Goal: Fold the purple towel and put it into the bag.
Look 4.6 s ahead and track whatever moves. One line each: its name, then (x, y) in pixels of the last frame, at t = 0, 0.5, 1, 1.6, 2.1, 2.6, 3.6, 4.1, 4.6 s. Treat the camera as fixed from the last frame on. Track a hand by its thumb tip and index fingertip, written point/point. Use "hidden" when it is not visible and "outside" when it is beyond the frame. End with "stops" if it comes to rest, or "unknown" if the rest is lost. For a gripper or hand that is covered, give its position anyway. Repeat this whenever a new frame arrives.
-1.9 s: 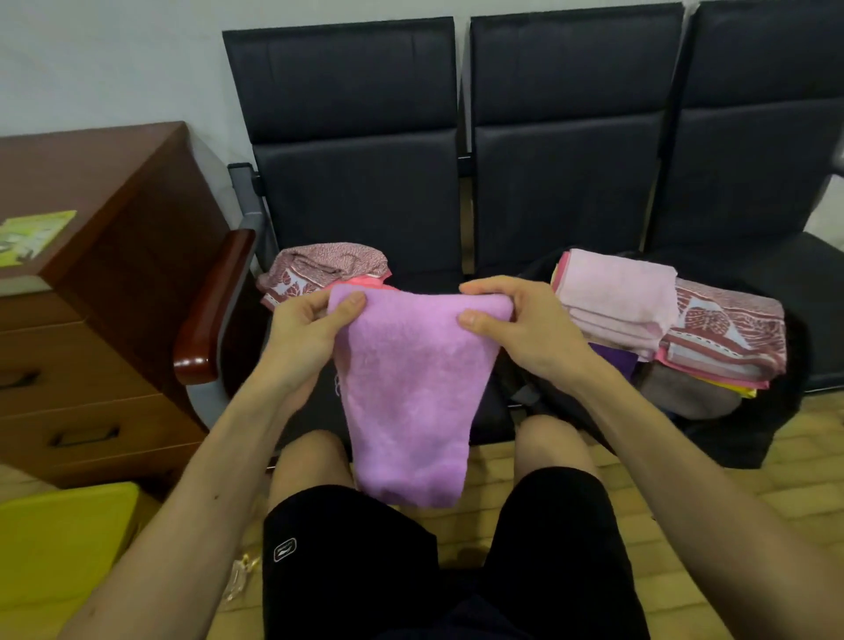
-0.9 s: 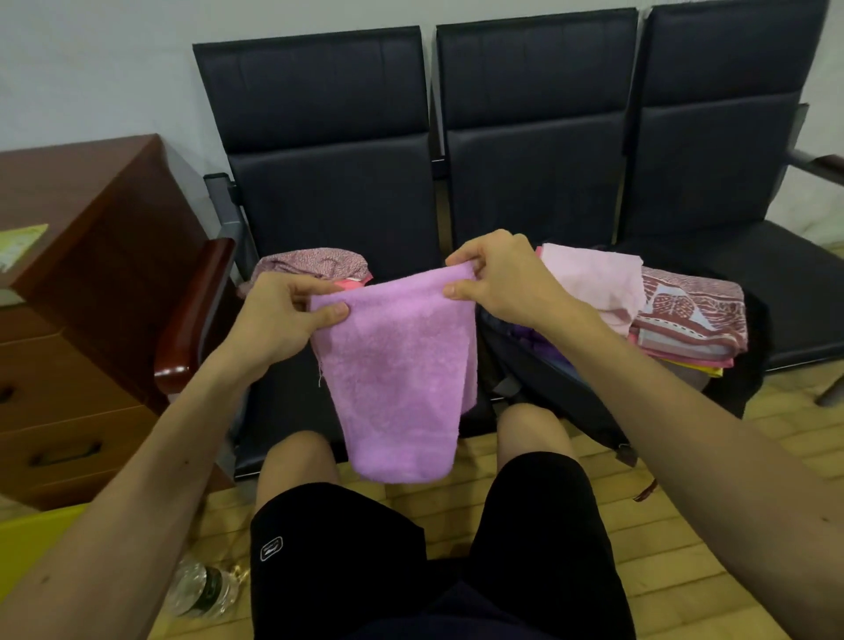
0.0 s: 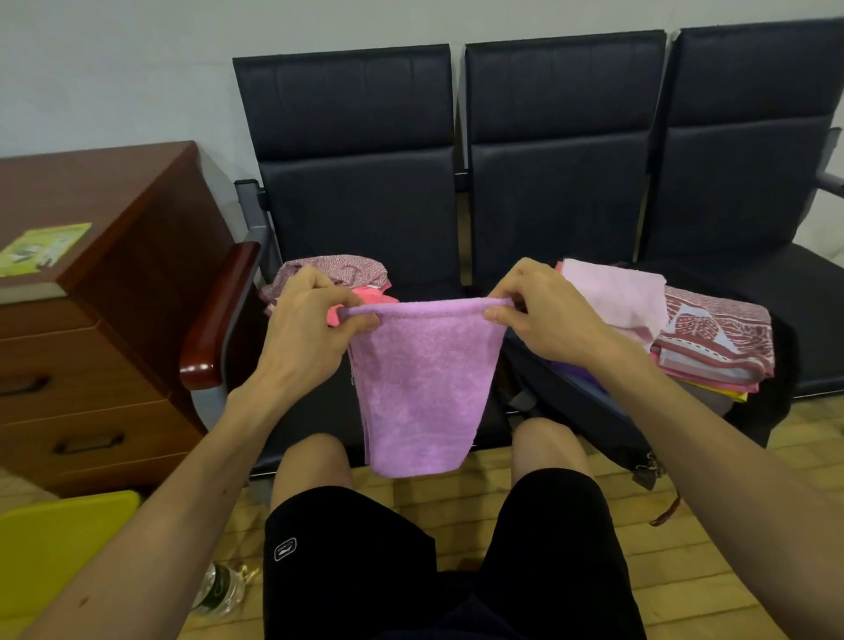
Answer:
purple towel: (422, 380) (388, 392) (441, 437) (444, 425) (427, 349) (438, 354) (605, 400) (699, 344) (699, 361)
left hand: (373, 315)/(361, 307) (337, 254)/(343, 264) (345, 316)/(366, 335) (387, 369)/(353, 313) (374, 300)/(359, 244) (386, 310)/(390, 298) (615, 354)/(610, 366) (694, 298)/(684, 286) (679, 317)/(668, 299)
right hand: (484, 307)/(487, 307) (417, 415)/(408, 409) (447, 372)/(425, 365) (472, 382)/(498, 349) (472, 306)/(479, 268) (490, 307)/(492, 307) (671, 335)/(651, 328) (753, 301)/(764, 294) (738, 324)/(762, 323)

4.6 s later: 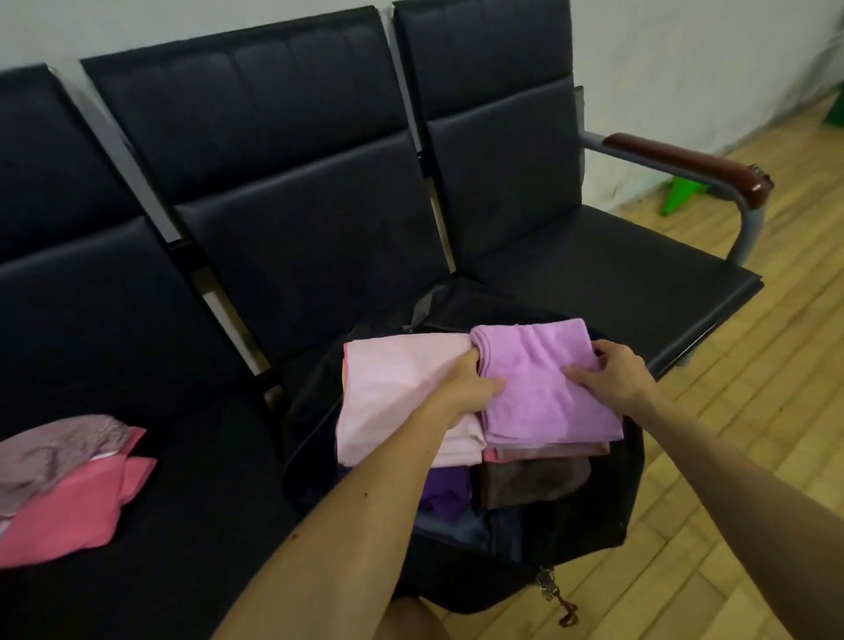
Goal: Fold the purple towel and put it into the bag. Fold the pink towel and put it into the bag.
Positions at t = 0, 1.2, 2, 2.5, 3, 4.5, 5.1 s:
purple towel: (543, 383) hidden (543, 356) stops
coral pink towel: (76, 508) (71, 510) outside outside outside outside outside
left hand: (500, 381)/(483, 351) (104, 541)/(101, 542) outside unknown
right hand: (562, 367)/(584, 349) (110, 541)/(116, 530) outside outside outside outside outside

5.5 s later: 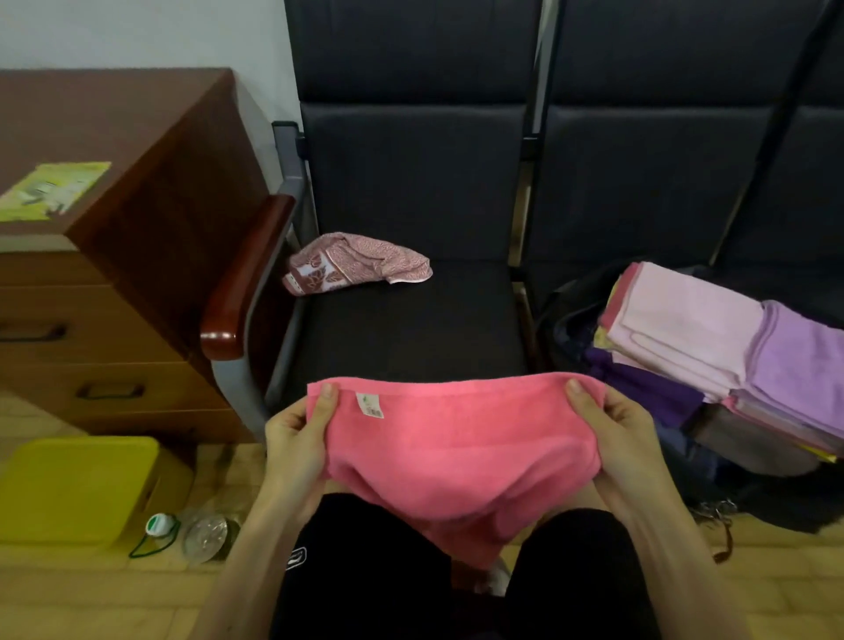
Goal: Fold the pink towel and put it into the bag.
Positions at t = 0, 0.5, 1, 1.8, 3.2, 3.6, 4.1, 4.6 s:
coral pink towel: (459, 449) (460, 465) (459, 467) (461, 470) (467, 409) (435, 406) (474, 404) (498, 405)
left hand: (335, 387)/(356, 401) (425, 414)/(439, 426) (461, 415)/(475, 411) (457, 393)/(480, 387) (422, 308)/(446, 314) (364, 286)/(380, 288) (393, 343)/(441, 360) (466, 433)/(476, 429)
right hand: (567, 388)/(553, 388) (493, 412)/(490, 431) (471, 421)/(463, 429) (485, 417)/(463, 415) (479, 410)/(480, 398) (480, 432)/(469, 457) (547, 317)/(507, 314) (606, 301)/(536, 294)

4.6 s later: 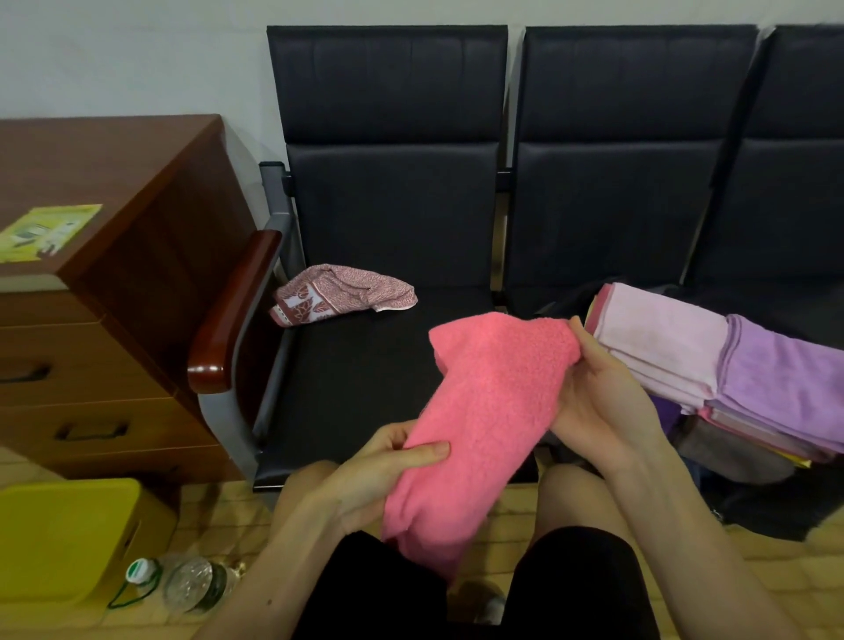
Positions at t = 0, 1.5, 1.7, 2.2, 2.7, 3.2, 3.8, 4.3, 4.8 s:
coral pink towel: (481, 422) (455, 455) (454, 394) (482, 287) (532, 201) (489, 289) (563, 297) (516, 340) (640, 114)
left hand: (452, 452)/(462, 448) (405, 316)/(400, 274) (405, 270)/(399, 204) (409, 146)/(415, 132) outside outside/(372, 13) (480, 179)/(521, 231) (464, 265)/(459, 241) (415, 109)/(476, 38)
right hand: (572, 319)/(512, 315) (510, 349)/(512, 288) (528, 288)/(527, 221) (573, 125)/(569, 103) outside (557, 69)/(494, 100) outside/(554, 54) (546, 250)/(533, 223) (726, 57)/outside

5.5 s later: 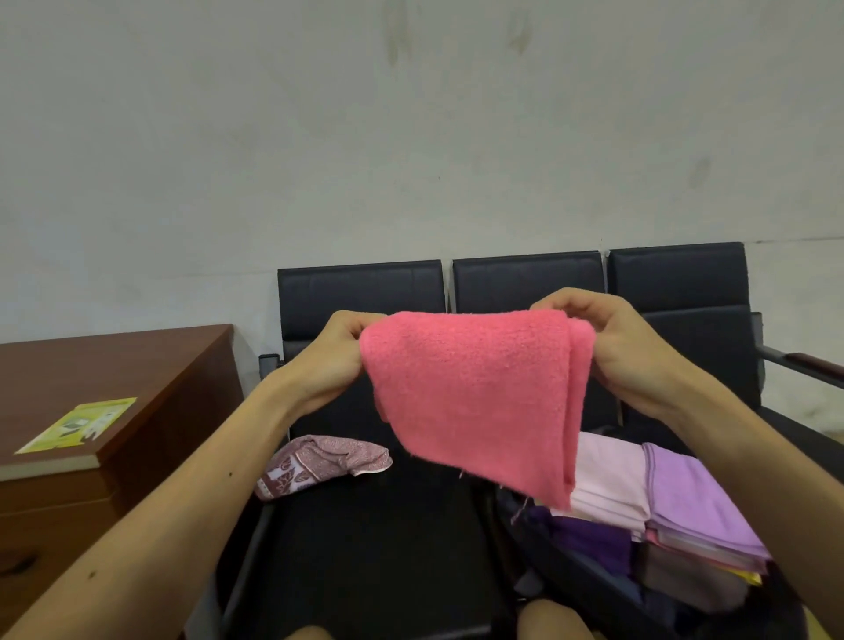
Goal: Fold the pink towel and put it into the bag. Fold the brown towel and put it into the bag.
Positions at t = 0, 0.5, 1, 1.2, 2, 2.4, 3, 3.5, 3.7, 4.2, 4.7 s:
coral pink towel: (481, 396) (497, 470) (575, 538) (588, 530) (596, 484) (593, 470) stops
brown leaf-patterned towel: (319, 462) (319, 462) (319, 462) (319, 462) (319, 462) (319, 462) (322, 457) (323, 460) (340, 475) (389, 450) (464, 427)
left hand: (394, 354)/(415, 357) (464, 389)/(445, 398) (515, 460)/(539, 500) (566, 481)/(568, 498) (564, 455)/(552, 443) (440, 471)/(440, 466) (362, 478)/(365, 469) (354, 487)/(358, 490) (367, 517)/(369, 521) (378, 359)/(381, 366) (394, 236)/(400, 249)
right hand: (531, 340)/(529, 333) (599, 391)/(559, 417) (606, 488)/(597, 484) (618, 487)/(613, 486) (610, 461)/(636, 446) (481, 476)/(488, 439) (373, 475)/(369, 466) (380, 480)/(378, 479) (381, 519)/(384, 511) (405, 364)/(403, 365) (484, 342)/(481, 343)

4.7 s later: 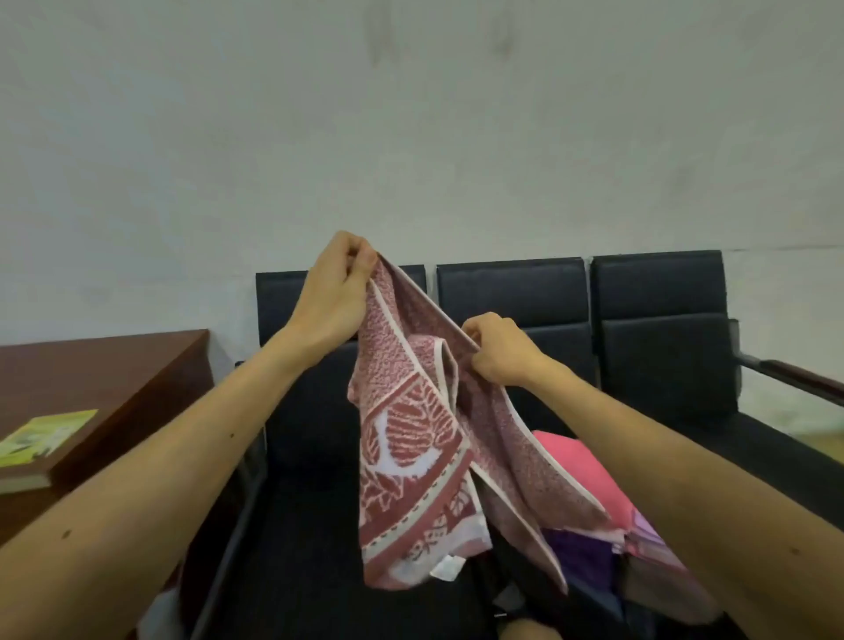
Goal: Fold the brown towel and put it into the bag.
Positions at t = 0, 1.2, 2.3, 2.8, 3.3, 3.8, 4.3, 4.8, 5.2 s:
brown leaf-patterned towel: (442, 442) (406, 475) (387, 491) (415, 542) (409, 549) (390, 596) (398, 617) (404, 622) (405, 628)
left hand: (367, 244)/(374, 257) (378, 291)/(410, 302) (390, 304)/(394, 315) (345, 365)/(362, 371) (286, 440)/(299, 446) (307, 510)/(320, 519) (393, 556)/(410, 557) (417, 590)/(419, 559) (404, 553)/(422, 550)
right hand: (463, 353)/(459, 354) (452, 392)/(449, 392) (406, 458)/(403, 441) (452, 498)/(453, 480) (495, 424)/(512, 434) (454, 497)/(465, 526) (406, 543)/(402, 572) (412, 543)/(405, 554) (433, 558)/(429, 554)

